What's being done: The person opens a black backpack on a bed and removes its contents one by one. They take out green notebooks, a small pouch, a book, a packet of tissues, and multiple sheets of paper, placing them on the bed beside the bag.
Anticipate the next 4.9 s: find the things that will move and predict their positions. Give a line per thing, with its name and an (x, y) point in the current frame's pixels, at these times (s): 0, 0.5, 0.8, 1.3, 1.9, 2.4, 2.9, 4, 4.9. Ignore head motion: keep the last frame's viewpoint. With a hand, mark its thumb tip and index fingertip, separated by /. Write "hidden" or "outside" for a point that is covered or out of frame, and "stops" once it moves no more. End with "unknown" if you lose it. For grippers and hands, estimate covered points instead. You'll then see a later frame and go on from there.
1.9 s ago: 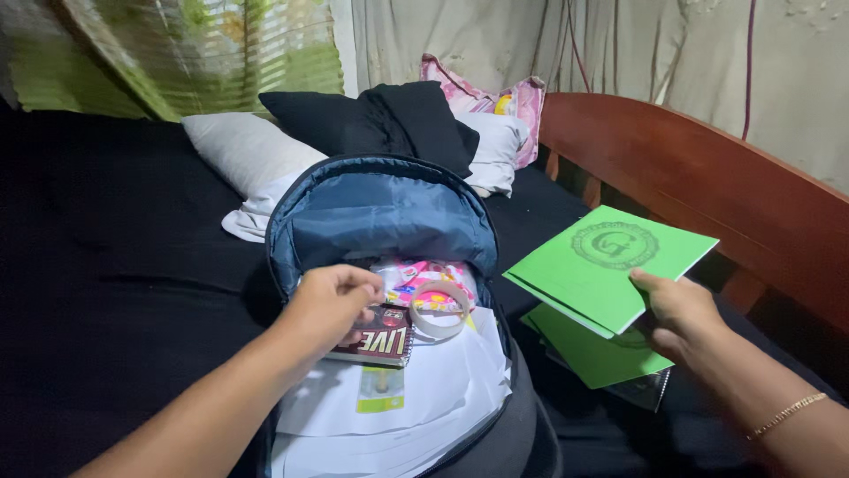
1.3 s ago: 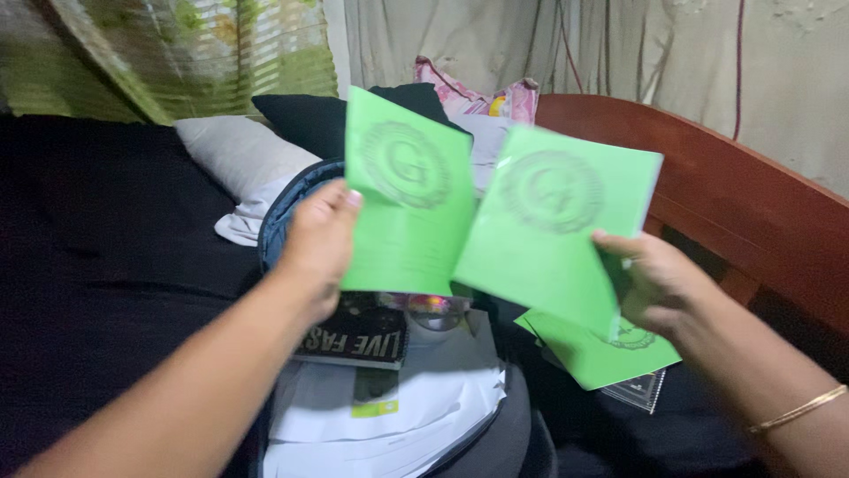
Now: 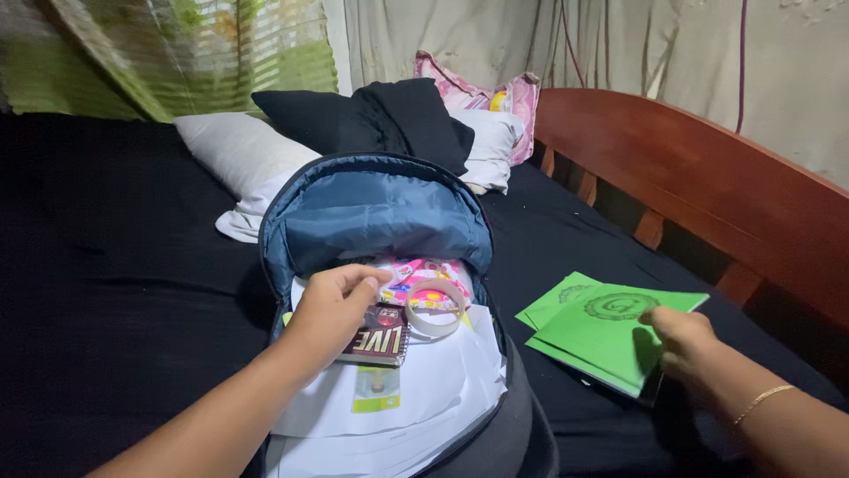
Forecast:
green booklet with round emblem: (617, 332) (551, 324) stops
roll of tape: (434, 307) (434, 309) (449, 307) (573, 314) (580, 342) (576, 351) (572, 248) stops
pink tissue packet: (422, 281) (422, 281) (422, 281) (417, 288) (401, 280) (421, 274) (438, 277) (569, 274) (569, 274)
Live Fast Free Ride spiral notebook: (363, 333) (363, 333) (363, 333) (363, 333) (363, 333) (363, 333) (363, 333) (360, 305) (443, 303)
left hand: (374, 283)/(392, 281) (402, 331)/(424, 315) (424, 324)/(430, 315) (391, 284)/(375, 281) (357, 297)/(362, 290) (381, 295)/(385, 287) (398, 294)/(404, 293) (375, 353)/(366, 318) (403, 217)/(394, 224)
right hand: (644, 318)/(670, 330) (502, 303)/(494, 282) (449, 331)/(452, 288) (554, 326)/(594, 303) (581, 347)/(587, 320) (582, 322)/(571, 334) (535, 276)/(522, 298) (560, 316)/(554, 323) (534, 238)/(504, 250)

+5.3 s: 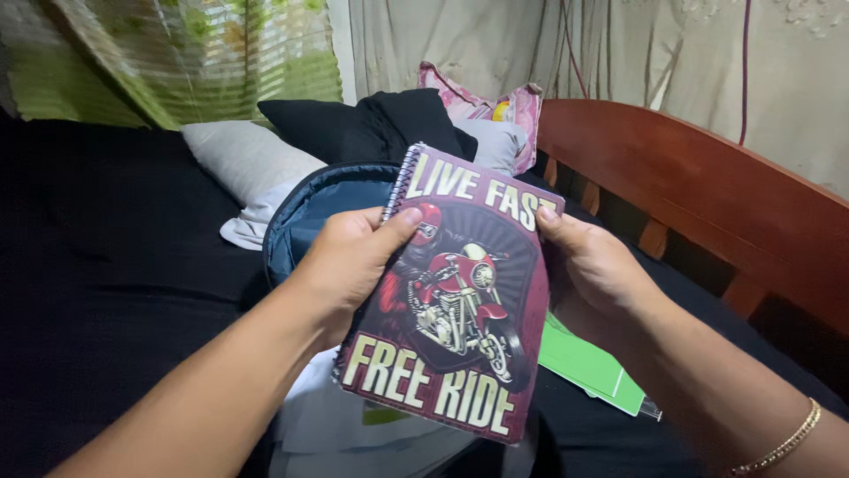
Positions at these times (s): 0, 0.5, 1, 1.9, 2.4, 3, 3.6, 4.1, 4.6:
Live Fast Free Ride spiral notebook: (451, 295) (477, 289) (582, 290) (629, 372) stops
folded printed papers: (410, 307) (410, 307) (410, 307) (382, 288) (406, 279) (431, 269) (457, 262) (415, 238) (435, 274)
left hand: (417, 215)/(438, 235) (371, 253)/(395, 267) (363, 353)/(353, 333) (338, 291)/(337, 299) (347, 274)/(372, 256) (353, 226)/(331, 215) (474, 306)/(400, 209) (299, 198)/(337, 196) (318, 235)/(351, 256)
right hand: (542, 204)/(504, 215) (513, 279)/(500, 275) (617, 285)/(608, 294) (553, 279)/(546, 280) (453, 289)/(442, 264) (480, 252)/(458, 266) (479, 244)/(466, 257) (526, 228)/(504, 242) (540, 255)/(523, 260)

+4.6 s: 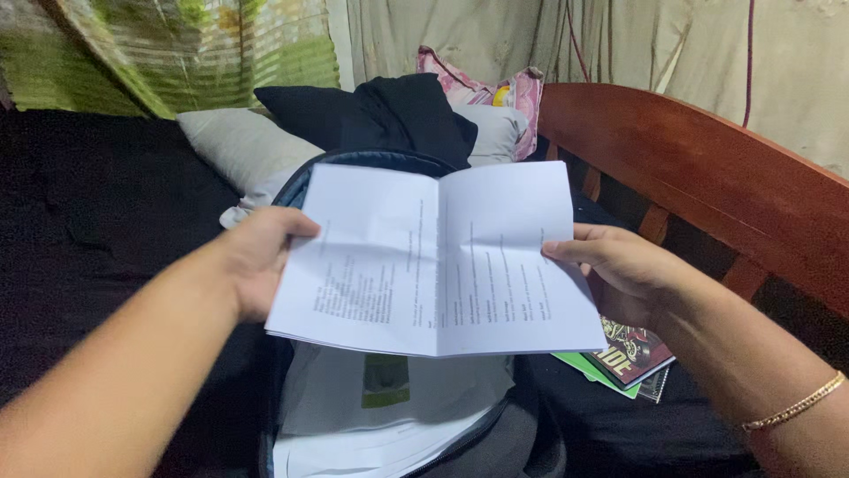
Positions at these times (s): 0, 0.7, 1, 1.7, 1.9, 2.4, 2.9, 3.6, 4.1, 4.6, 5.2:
folded printed papers: (438, 259) (455, 233) (459, 253) (454, 274) (457, 297) (469, 283) (469, 276) (462, 278) (630, 263) (607, 307) (595, 342)
sheet with green ID copy: (387, 369) (387, 369) (387, 369) (387, 369) (387, 369) (387, 369) (387, 369) (387, 369) (387, 369) (380, 345) (406, 356)
left hand: (321, 222)/(354, 244) (342, 210)/(353, 231) (337, 223)/(367, 249) (341, 219)/(383, 248) (324, 225)/(374, 245) (331, 232)/(385, 245) (350, 196)/(404, 215) (359, 216)/(371, 254) (373, 322)/(354, 305) (366, 370)/(329, 324) (366, 359)/(334, 355)
right hand: (544, 242)/(528, 248) (550, 252)/(537, 259) (551, 264)/(537, 266) (554, 291)/(537, 297) (553, 291)/(539, 293) (572, 273)/(550, 279) (579, 238)/(543, 243) (553, 252)/(543, 259) (693, 302)/(675, 313) (660, 340)/(659, 370) (469, 335)/(495, 329)

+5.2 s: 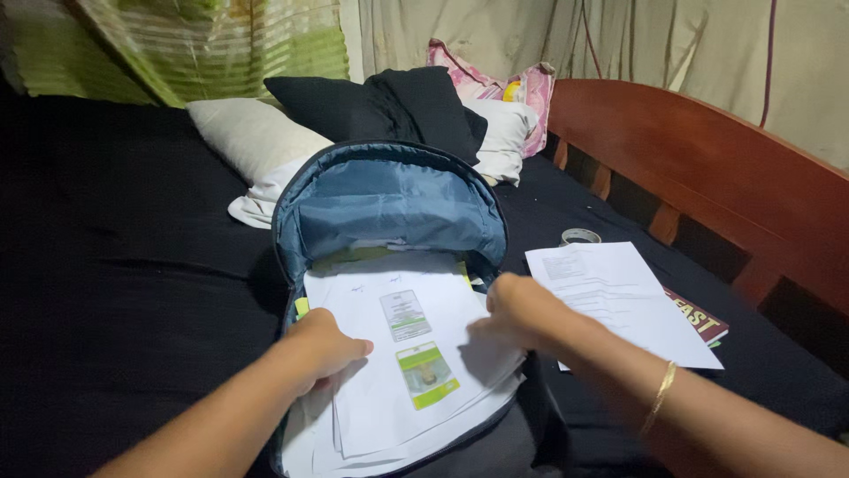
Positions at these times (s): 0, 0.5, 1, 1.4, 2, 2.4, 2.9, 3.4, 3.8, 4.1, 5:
sheet with green ID copy: (414, 345) (422, 333) (431, 229) (427, 208) (452, 240) (443, 228) (434, 215) (541, 207) (598, 291) (602, 309) (602, 309)
sheets with ID and QR code copy: hidden hidden (412, 393) (412, 393) (412, 393) (412, 393) (412, 393) (412, 393) (406, 353) (393, 362) (403, 217)
left hand: (369, 350)/(336, 345) (354, 319)/(328, 262) (411, 173)/(411, 161) (382, 141)/(396, 147) (380, 211)/(373, 218) (369, 204)/(359, 211) (356, 197)/(345, 203) (360, 260)/(344, 251) (344, 342)/(306, 335) (343, 355)/(296, 326) (359, 243)/(379, 237)
right hand: (473, 328)/(499, 324) (488, 307)/(490, 304) (555, 114)/(505, 154) (528, 193)/(512, 204) (508, 239)/(509, 246) (515, 283)/(508, 279) (524, 283)/(549, 296) (607, 260)/(605, 273) (655, 322)/(667, 334) (660, 313)/(685, 306) (508, 230)/(485, 248)

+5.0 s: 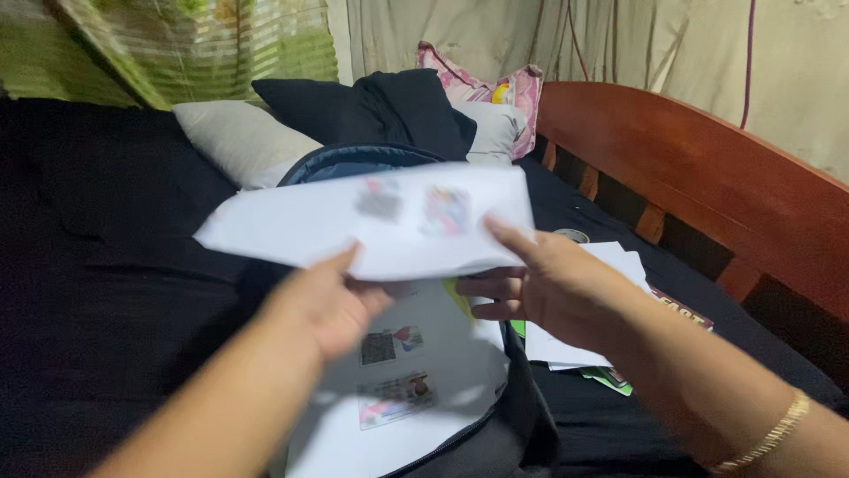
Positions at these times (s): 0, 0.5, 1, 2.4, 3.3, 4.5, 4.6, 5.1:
sheets with ID and QR code copy: (391, 220) (429, 279) (421, 273) (574, 226) (593, 326) stops
signed sheet with ID and QR code copy: (394, 362) (394, 362) (394, 362) (394, 362) (386, 354) (447, 267) (457, 286) (464, 238)
left hand: (350, 247)/(369, 241) (410, 286)/(412, 310) (354, 220)/(352, 224) (354, 320)/(338, 318) (323, 321)/(296, 287) (379, 233)/(342, 161) (419, 251)/(404, 173) (404, 192)/(405, 202)
right hand: (496, 232)/(474, 250) (510, 265)/(509, 259) (533, 211)/(523, 218) (612, 245)/(610, 252) (616, 294)/(635, 271) (542, 225)/(540, 225) (542, 218)/(538, 219) (574, 226)/(525, 236)

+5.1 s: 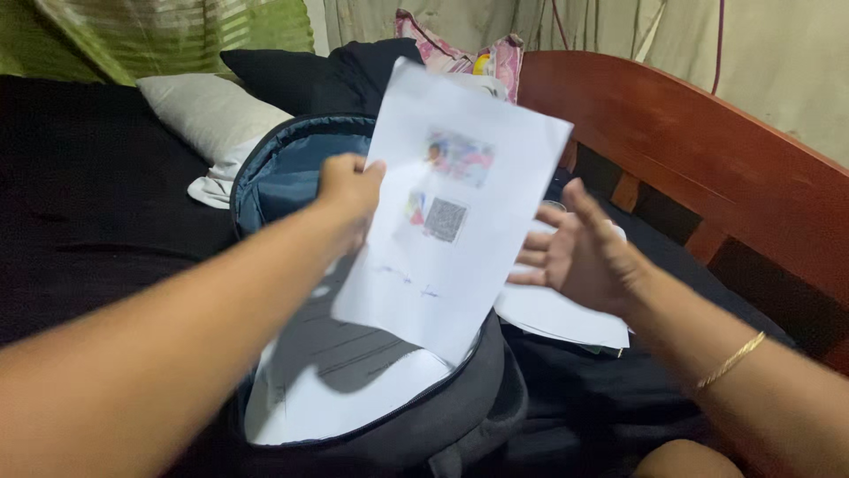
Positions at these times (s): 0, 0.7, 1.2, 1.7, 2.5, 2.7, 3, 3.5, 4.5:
signed sheet with ID and QR code copy: (444, 210) (570, 278) (562, 281) (563, 269) stops
printed text document: (345, 372) (356, 333) (342, 323) (355, 312) (360, 338) (370, 340) (355, 307) (419, 208) (487, 240)
left hand: (386, 166)/(387, 178) (325, 328)/(261, 282) (275, 275)/(264, 279) (298, 302)/(291, 301) (366, 296)/(388, 253) (389, 313)/(415, 260) (370, 243)/(371, 232) (354, 167)/(366, 184) (399, 124)/(406, 150)
right hand: (556, 196)/(508, 209) (624, 267)/(631, 275) (566, 243)/(576, 217) (448, 266)/(456, 273) (440, 296)/(435, 281) (448, 297)/(443, 293) (448, 232)/(439, 244) (495, 215)/(491, 211) (546, 211)/(543, 229)

